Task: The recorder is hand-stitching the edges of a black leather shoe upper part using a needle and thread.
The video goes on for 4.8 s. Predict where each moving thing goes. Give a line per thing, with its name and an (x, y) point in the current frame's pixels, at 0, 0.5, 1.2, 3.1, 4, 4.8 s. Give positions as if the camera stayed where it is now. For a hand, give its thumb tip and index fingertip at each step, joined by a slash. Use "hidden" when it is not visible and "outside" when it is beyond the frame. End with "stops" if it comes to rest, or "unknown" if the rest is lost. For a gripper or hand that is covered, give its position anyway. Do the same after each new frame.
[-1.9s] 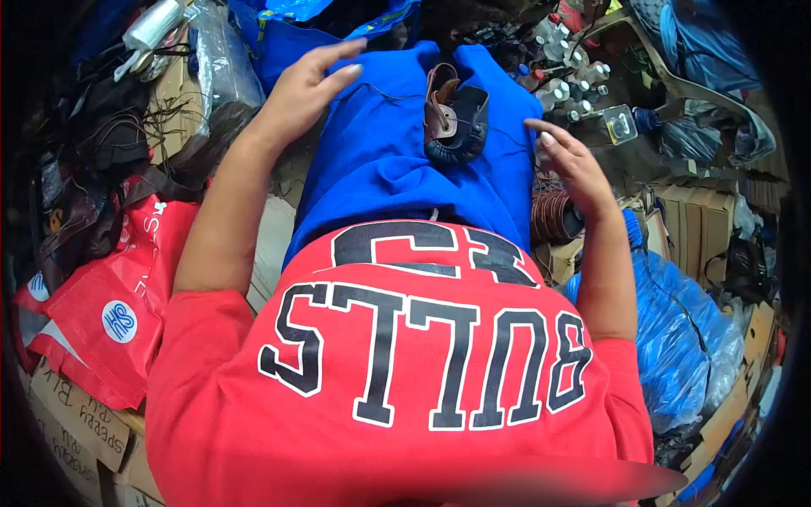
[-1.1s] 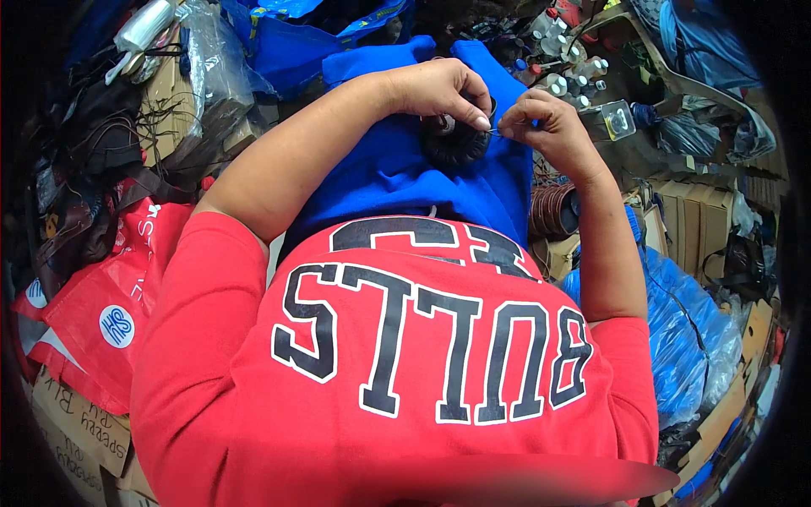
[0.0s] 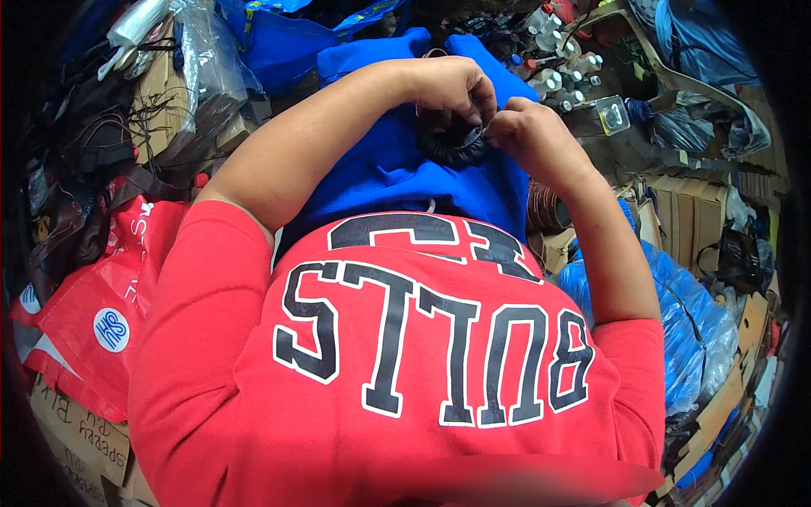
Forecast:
black leather shoe upper: (455, 137) (450, 117) (450, 117) (470, 110) (475, 102) (464, 106)
black stitching thread: (492, 131) (482, 121) (510, 132) (510, 156) (502, 161) (507, 149)
left hand: (472, 124)/(485, 119) (394, 152)/(397, 129) (371, 23)/(383, 55) (311, 29)/(308, 21) (456, 58)/(464, 37) (363, 4)/outside
right hand: (505, 134)/(498, 133) (512, 110)/(520, 112) (592, 140)/(571, 156) (500, 120)/(506, 131) (499, 137)/(503, 144) (495, 118)/(506, 128)

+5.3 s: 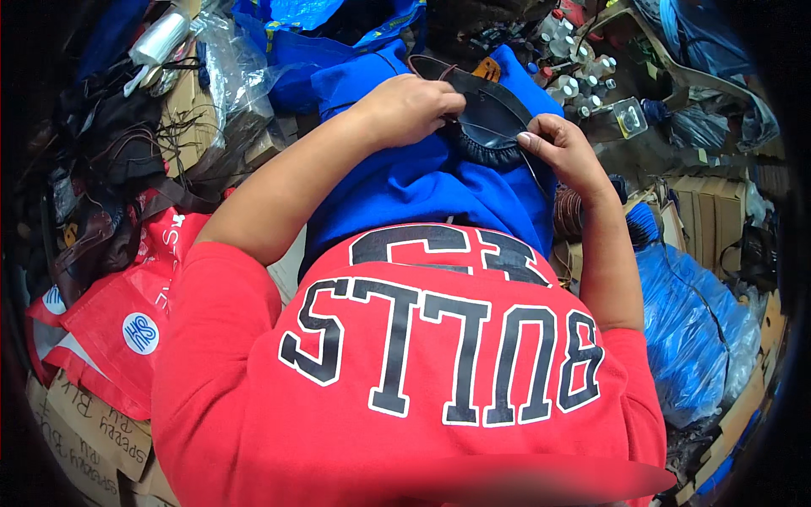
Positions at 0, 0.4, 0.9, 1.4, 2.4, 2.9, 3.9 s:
black stitching thread: (531, 169) (528, 169) (521, 154) (527, 151) (525, 158) (524, 146) (517, 146)
left hand: (439, 125)/(456, 114) (431, 129)/(438, 124) (448, 122)/(452, 93) (485, 165)/(478, 144) (482, 136)/(475, 119) (509, 125)/(506, 117) (501, 126)/(515, 125)
right hand: (518, 139)/(533, 146) (517, 141)/(533, 144) (508, 125)/(521, 131) (526, 108)/(535, 121) (532, 170)/(554, 180) (573, 169)/(574, 169) (531, 153)/(525, 141)

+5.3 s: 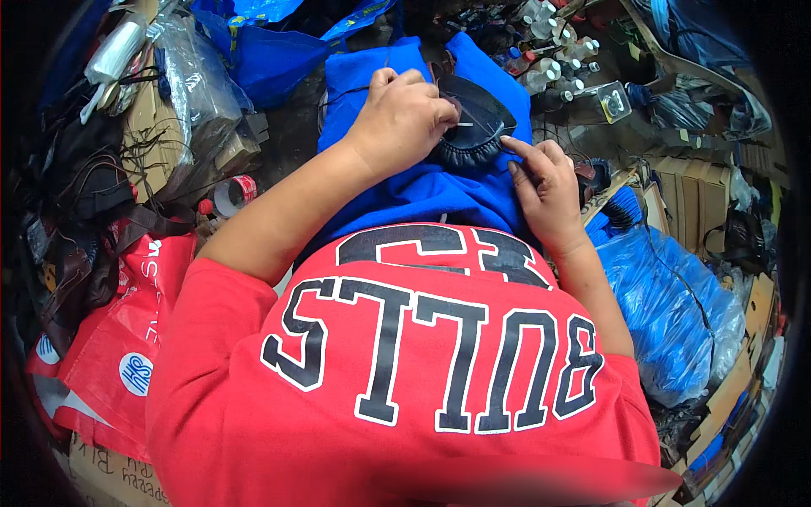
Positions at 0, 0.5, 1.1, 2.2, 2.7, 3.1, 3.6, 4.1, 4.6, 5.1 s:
black leather shoe upper: (474, 124) (475, 129) (469, 143) (471, 128) (481, 131) (481, 129) (468, 124) stops
black stitching thread: (511, 151) (510, 151) (509, 153) (512, 147) (518, 159) (516, 143) (488, 137) (520, 125) (512, 139) (378, 58)
silver sewing needle: (465, 124) (486, 128) hidden (512, 134) (522, 141) (524, 136) (542, 121) (561, 106) hidden hidden
left hand: (441, 121)/(456, 115) (462, 124)/(479, 120) (487, 130)/(495, 129) (462, 125)/(463, 116) (479, 128)/(484, 122) (480, 131)/(477, 123) (448, 127)/(449, 122) (261, 42)/(271, 44) (327, 102)/(328, 90) unknown
right hand: (514, 168)/(507, 146) (524, 153)/(508, 140) (518, 151)/(504, 136) (525, 143)/(529, 145) (545, 171)/(546, 172) (555, 130)/(553, 122) (518, 146)/(513, 141) (618, 103)/(602, 102) (539, 165)/(531, 152) (695, 254)/(698, 251)

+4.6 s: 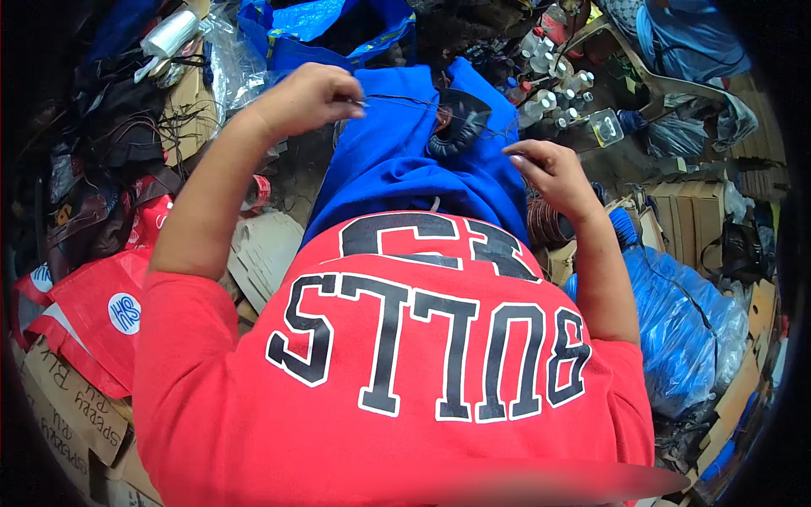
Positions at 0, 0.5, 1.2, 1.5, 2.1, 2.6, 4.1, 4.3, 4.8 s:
black leather shoe upper: (457, 123) (457, 123) (457, 123) (460, 128) (461, 134) (463, 142) (454, 126) (454, 126) (474, 122)
black stitching thread: (494, 132) (392, 85) (414, 108) (500, 140) (490, 135) (492, 144) (493, 134) (496, 138) (510, 153)
right hand: (522, 161)/(516, 152) (690, 262)/(694, 261) (523, 146)/(520, 156) (530, 137)/(523, 125) (496, 139)/(495, 131) (494, 153)/(492, 141) (565, 120)/(557, 151) (563, 138)/(551, 162) (543, 140)/(539, 145)

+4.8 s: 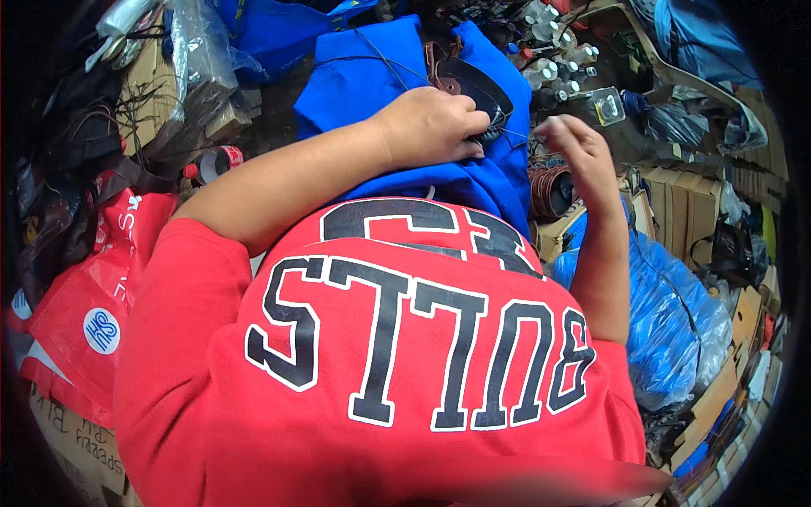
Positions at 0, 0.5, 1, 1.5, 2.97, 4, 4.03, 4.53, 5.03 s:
black leather shoe upper: (478, 96) (462, 102) (466, 127) (457, 115) (458, 118) (458, 116) (458, 116) (461, 101) (464, 112)
black stitching thread: (514, 133) (507, 130) (504, 128) (501, 126) (493, 129) hidden hidden (493, 133) (497, 133)
silver sewing needle: hidden hidden hidden (534, 127) (487, 115) hidden hidden (454, 111) (477, 111)
left hand: (473, 157)/(465, 130) (337, 16)/(322, 22) (503, 121)/(495, 105) (498, 118)/(482, 106) (483, 108)/(495, 113) (485, 111)/(492, 108) (484, 109)/(492, 106) (425, 101)/(448, 97) (444, 100)/(463, 98)
right hand: (554, 123)/(547, 127) (510, 108)/(522, 119) (509, 139)/(524, 154) (550, 136)/(562, 156) (507, 133)/(505, 124) (500, 133)/(497, 122) (499, 133)/(497, 121) (501, 149)/(495, 124) (511, 139)/(498, 121)

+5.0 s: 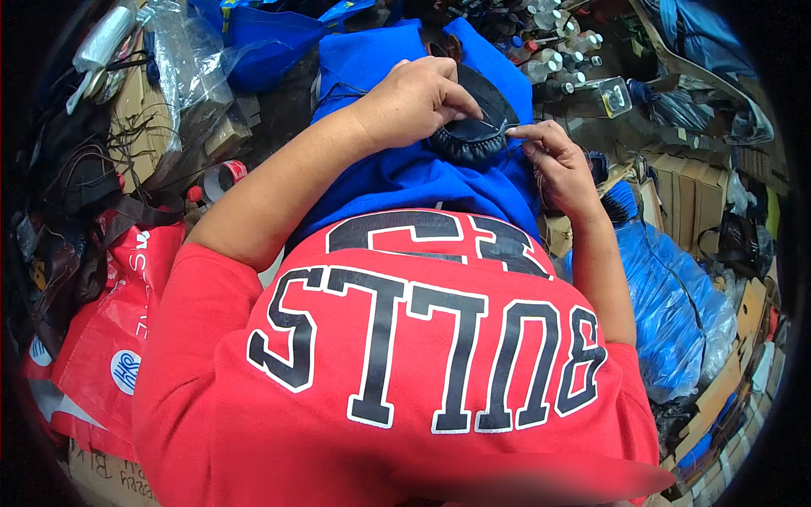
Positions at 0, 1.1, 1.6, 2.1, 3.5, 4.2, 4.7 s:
black stitching thread: (511, 147) (508, 138) (366, 83) (514, 124) (523, 137) (508, 145) (495, 100)
silver sewing needle: (489, 124) (486, 122) (507, 128) (527, 134) hidden (511, 130) hidden
left hand: (455, 114)/(475, 111) (457, 121)/(480, 113) (485, 125)/(492, 115) (460, 119)/(463, 111) (308, 89)/(309, 84) (341, 91)/(338, 94) unknown
right hand: (524, 151)/(511, 134) (515, 151)/(505, 127) (509, 136)/(507, 125) (526, 143)/(524, 143) (562, 160)/(561, 156) (541, 157)/(531, 151) (692, 238)/(696, 232)

